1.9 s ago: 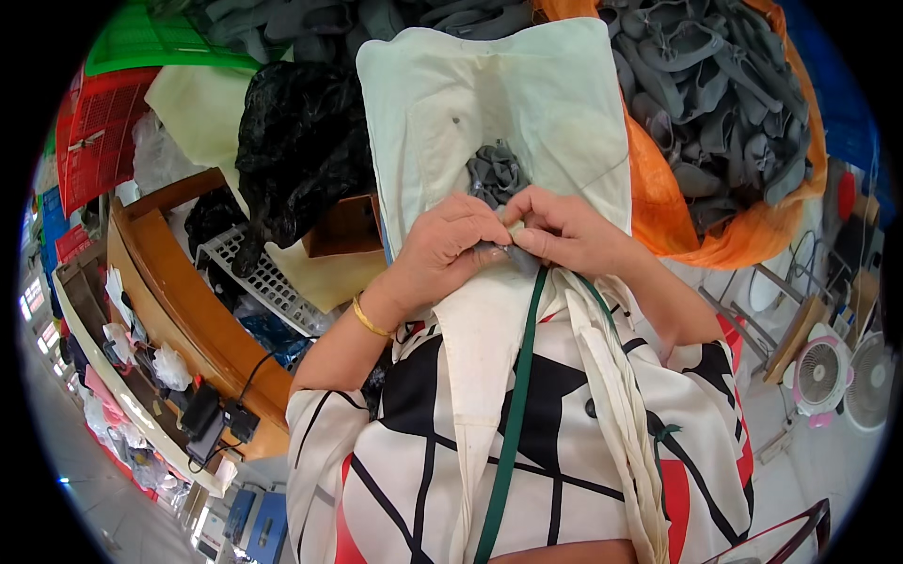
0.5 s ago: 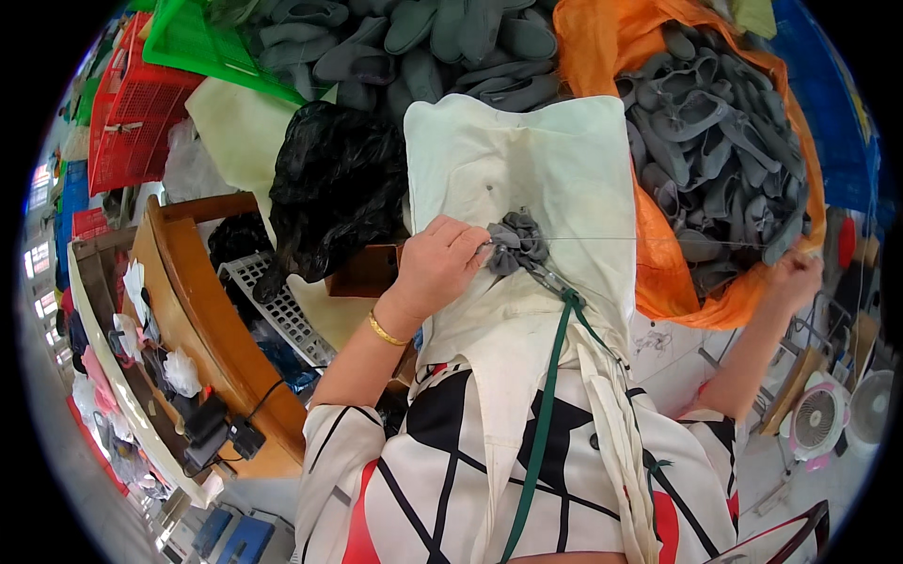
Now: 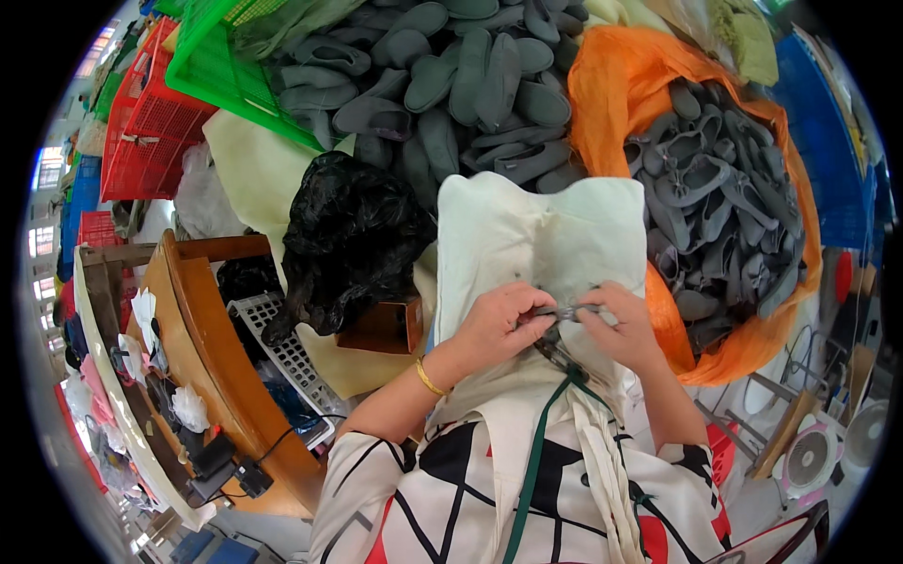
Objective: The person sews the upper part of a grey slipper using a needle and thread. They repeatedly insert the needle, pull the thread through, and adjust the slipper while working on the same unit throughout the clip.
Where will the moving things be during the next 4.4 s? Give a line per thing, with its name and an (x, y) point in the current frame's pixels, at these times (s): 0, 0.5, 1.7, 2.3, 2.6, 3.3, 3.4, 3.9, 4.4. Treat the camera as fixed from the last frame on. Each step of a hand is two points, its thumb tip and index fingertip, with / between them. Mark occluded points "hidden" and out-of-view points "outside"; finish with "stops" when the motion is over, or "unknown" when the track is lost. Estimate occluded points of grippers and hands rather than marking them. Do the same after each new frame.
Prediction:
grey slipper: hidden hidden (441, 167) (467, 345) (477, 335) (492, 342) (493, 345) (509, 324) (508, 321)
grey fabric bow: (563, 313) (660, 246) (627, 226) (530, 293) (521, 321) (490, 340) (500, 345) (502, 327) (508, 328)
needle and thread: (583, 306) (666, 265) (640, 247) (550, 297) (536, 304) (722, 289) (758, 303) (722, 339) (546, 333)
left hand: (545, 321)/(545, 311) (448, 226)/(449, 226) (474, 170)/(448, 193) (527, 326)/(532, 339) (509, 342)/(521, 321) (509, 331)/(516, 324) (521, 338)/(525, 335) (518, 311)/(523, 299) (522, 317)/(522, 305)
right hand: (583, 315)/(581, 301) (670, 256)/(668, 253) (642, 241)/(637, 243) (558, 307)/(557, 296) (542, 316)/(544, 305) (746, 296)/(742, 297) (784, 313)/(781, 315) (743, 338)/(742, 334) (556, 340)/(551, 335)

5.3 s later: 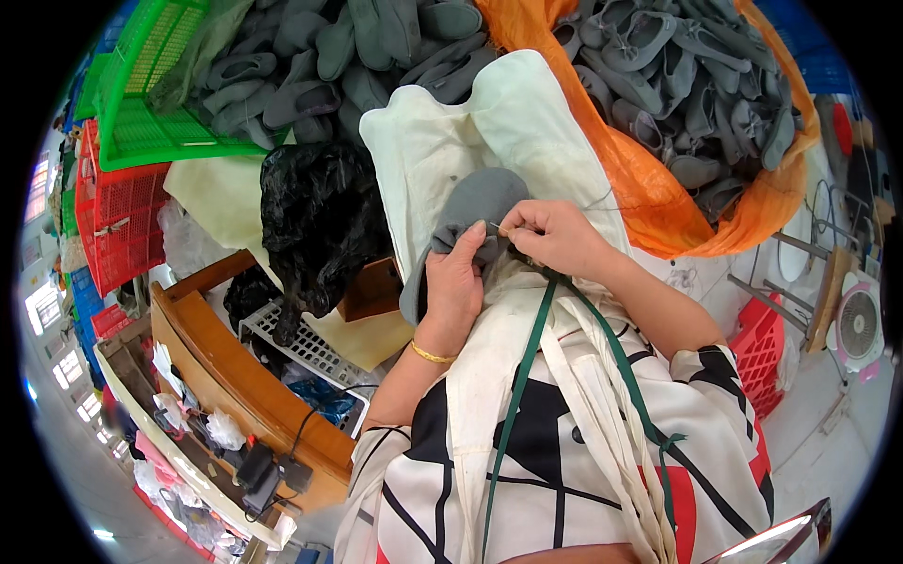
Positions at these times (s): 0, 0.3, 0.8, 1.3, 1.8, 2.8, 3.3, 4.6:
grey slipper: (463, 231) (463, 232) (463, 230) (461, 231) (466, 230) (479, 188) (504, 202) (497, 194)
grey fabric bow: (466, 240) (466, 244) (463, 238) (459, 238) (465, 228) (492, 226) (473, 205) (495, 225)
needle and thread: (498, 234) (493, 230) (497, 230) (492, 230) (485, 206) (535, 193) (740, 162) (669, 156)
left hand: (476, 226)/(474, 218) (477, 225)/(476, 219) (471, 221)/(473, 218) (469, 219)/(471, 216) (488, 233)/(493, 224) (488, 248)/(480, 227) (500, 211)/(484, 213) (484, 226)/(496, 224)
right hand: (514, 236)/(510, 238) (507, 233)/(506, 237) (510, 234)/(504, 228) (505, 234)/(501, 227) (494, 216)/(499, 211) (535, 189)/(536, 203) (762, 162)/(756, 178) (679, 161)/(672, 153)

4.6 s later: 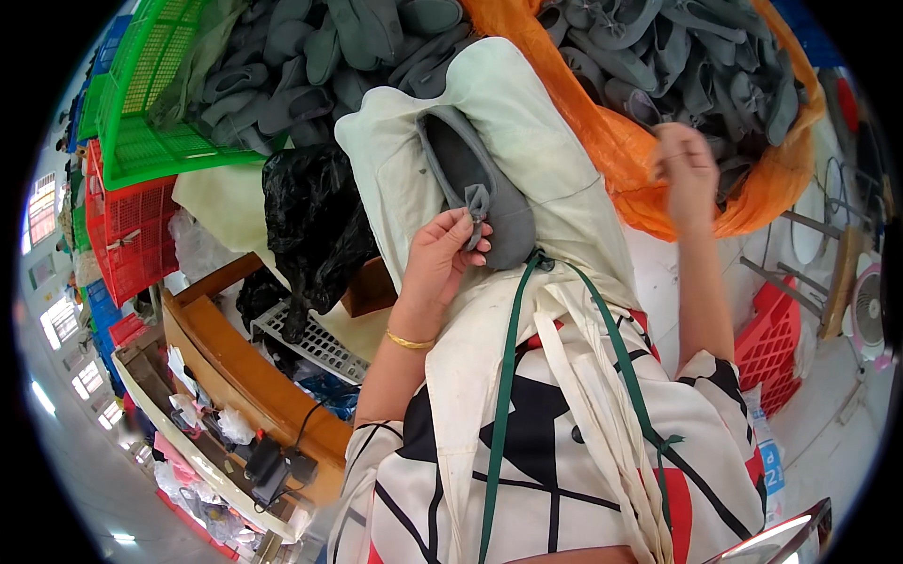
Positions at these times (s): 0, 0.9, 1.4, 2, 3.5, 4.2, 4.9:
grey fabric bow: (476, 214) (475, 216) (477, 216) (486, 219) (501, 222) (492, 229) (477, 249)
needle and thread: (656, 131) (487, 220) (488, 220) (499, 222) (520, 218) (493, 212) (474, 230)
left hand: (464, 216)/(477, 214) (461, 215)/(475, 218) (463, 217)/(476, 217) (471, 221)/(476, 215) (503, 230)/(501, 224) (493, 235)/(490, 233) (492, 251)/(492, 242)
right hand: (667, 136)/(660, 128) (506, 227)/(497, 221) (507, 227)/(496, 220) (511, 230)/(506, 229) (517, 231)/(509, 215) (495, 203)/(495, 201) (478, 238)/(484, 235)

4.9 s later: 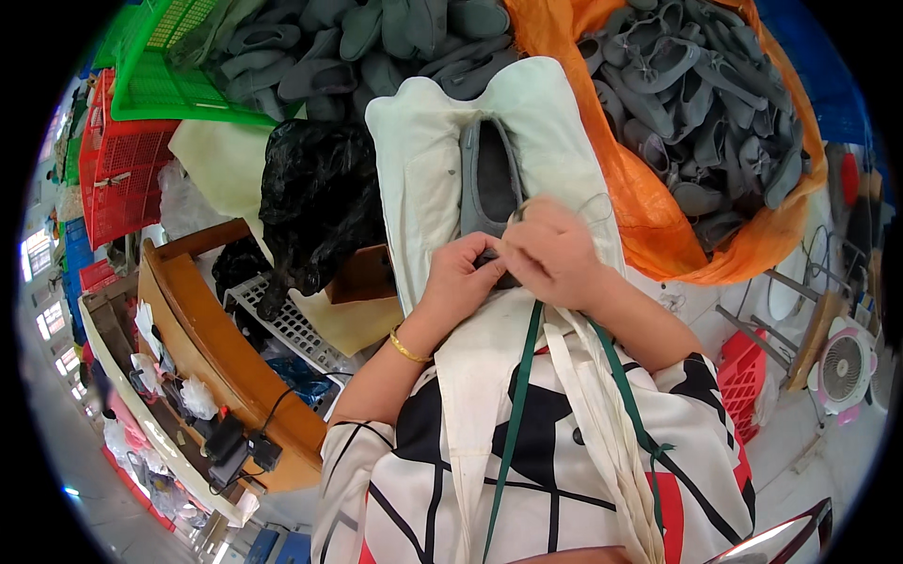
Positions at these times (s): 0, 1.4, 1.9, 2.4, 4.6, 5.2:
grey fabric bow: (490, 258) (504, 270) (509, 269) (510, 269) (511, 263) (500, 261)
needle and thread: (505, 240) (513, 240) (507, 252) (507, 252) (758, 82) (510, 256)
left hand: (505, 262)/(505, 254) (493, 278)/(492, 268) (497, 278)/(496, 269) (498, 278)/(497, 269) (502, 273)/(502, 258) (497, 269)/(491, 257)
right hand: (507, 248)/(514, 246) (534, 246)/(525, 243) (528, 258)/(517, 252) (526, 254)/(515, 251) (760, 77)/(751, 71) (527, 266)/(525, 260)

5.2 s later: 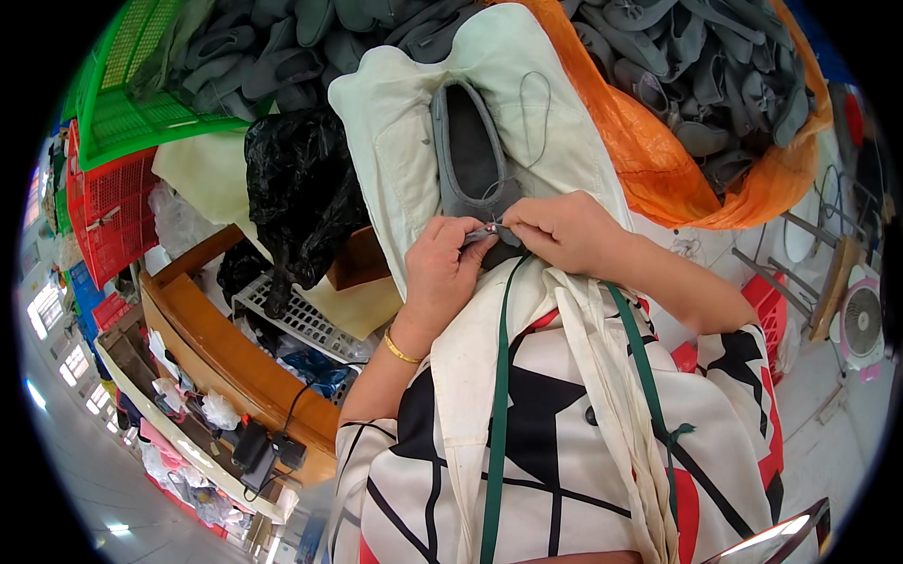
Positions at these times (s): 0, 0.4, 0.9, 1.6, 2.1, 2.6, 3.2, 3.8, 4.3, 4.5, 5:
grey slipper: (474, 165) (476, 166) (475, 166) (468, 164) (470, 169) (477, 168) (468, 169) (467, 173) (473, 171) (451, 165) (391, 203)
grey fabric bow: (490, 230) (489, 231) (488, 233) (493, 244) (494, 228) (499, 228) (494, 226) (493, 222) (493, 215) (464, 210) (372, 185)
needle and thread: (499, 224) (499, 225) (496, 225) (478, 222) (488, 149) (800, 47) (475, 182) (449, 137) (466, 127) (521, 97) (582, 115)
left hand: (488, 240)/(479, 228) (486, 238)/(477, 230) (490, 242)/(483, 234) (486, 258)/(489, 236) (488, 244)/(488, 224) (490, 243)/(491, 226) (488, 238)/(488, 223) (487, 235)/(484, 225) (486, 256)/(465, 257) (438, 243)/(425, 241) (332, 154)/(334, 133)
right hand: (519, 233)/(516, 226) (523, 242)/(512, 230) (518, 247)/(520, 236) (491, 215)/(497, 210) (492, 127)/(493, 148) unknown

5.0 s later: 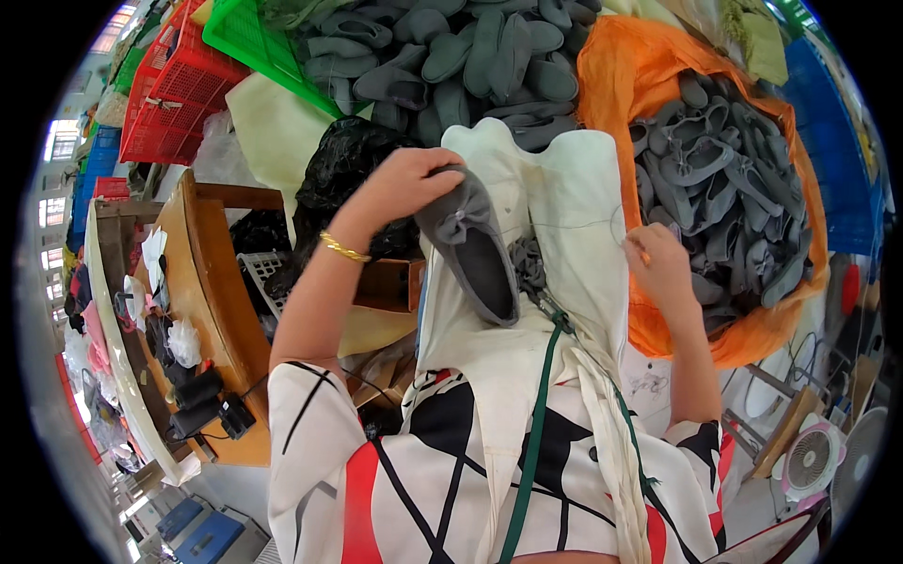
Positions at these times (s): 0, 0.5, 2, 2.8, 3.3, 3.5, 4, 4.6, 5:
grey fabric bow: (463, 221) (471, 203) (473, 205) (471, 206) (464, 205) (470, 211) (476, 198) (472, 207) (471, 212)
needle and thread: (628, 240) (500, 182) (741, 276) (532, 185) (532, 210) (546, 214) (695, 246) (488, 217) (482, 218)
left hand: (449, 180)/(454, 166) (460, 205)/(442, 221) (461, 198)/(460, 212) (456, 192)/(456, 209) (452, 192)/(451, 206) (457, 196)/(455, 207) (474, 193)/(450, 182) (466, 198)/(460, 202) (464, 200)/(460, 203)
right hand: (631, 242)/(637, 242) (505, 193)/(507, 179) (756, 279)/(752, 282) (530, 193)/(543, 195) (568, 173)/(576, 205) (578, 189)/(579, 217) (686, 244)/(695, 228) (503, 221)/(499, 224) (497, 227)/(493, 226)

